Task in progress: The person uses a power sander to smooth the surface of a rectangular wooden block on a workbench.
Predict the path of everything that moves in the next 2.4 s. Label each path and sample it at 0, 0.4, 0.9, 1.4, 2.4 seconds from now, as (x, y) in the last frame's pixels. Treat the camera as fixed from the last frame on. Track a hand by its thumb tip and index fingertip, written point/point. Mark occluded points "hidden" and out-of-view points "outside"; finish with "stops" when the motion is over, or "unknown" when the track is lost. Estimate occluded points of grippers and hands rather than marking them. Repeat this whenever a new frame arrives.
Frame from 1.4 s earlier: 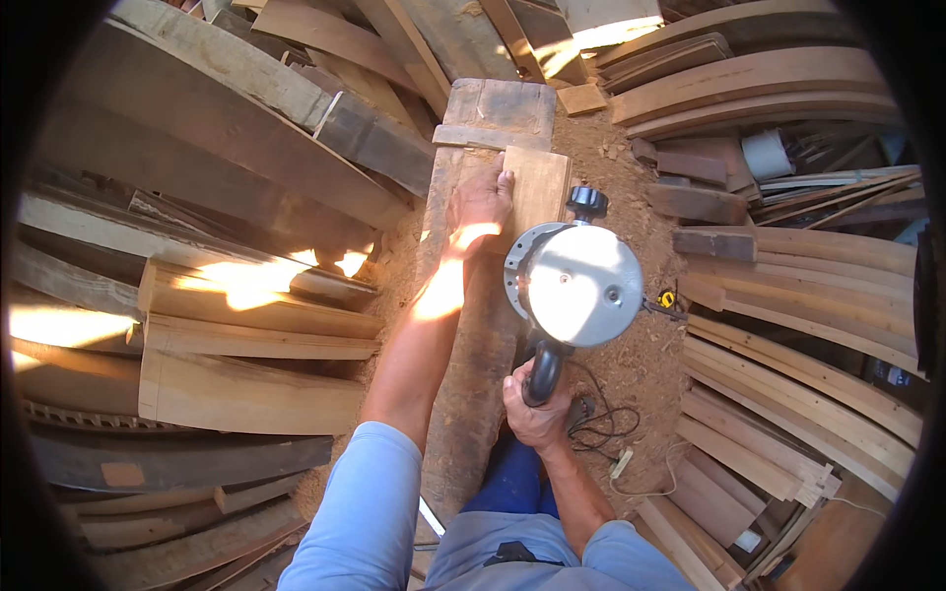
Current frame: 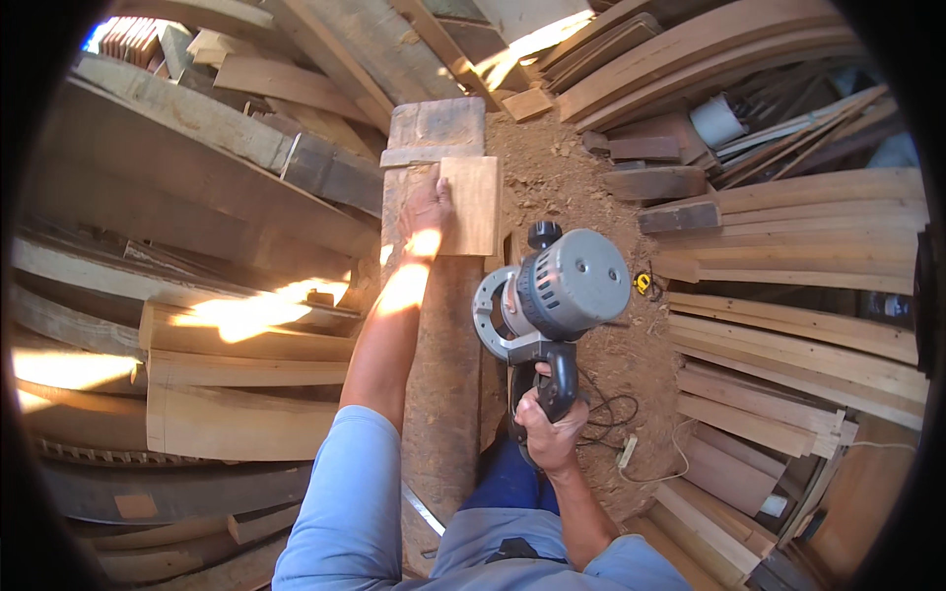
grey power router with black handle: (553, 300) (613, 357) (609, 397) (587, 379) (608, 275)
rectangular light wooden block: (469, 205) (464, 205) (443, 204) (451, 204) (476, 207)
left hand: (446, 183)/(429, 163) (493, 264)/(449, 196) (455, 250)/(449, 245) (464, 251)/(458, 243) (475, 205)/(434, 186)
right hand: (527, 399)/(539, 368) (603, 401)/(608, 384) (614, 419)/(616, 412) (598, 406)/(599, 396) (603, 361)/(612, 336)

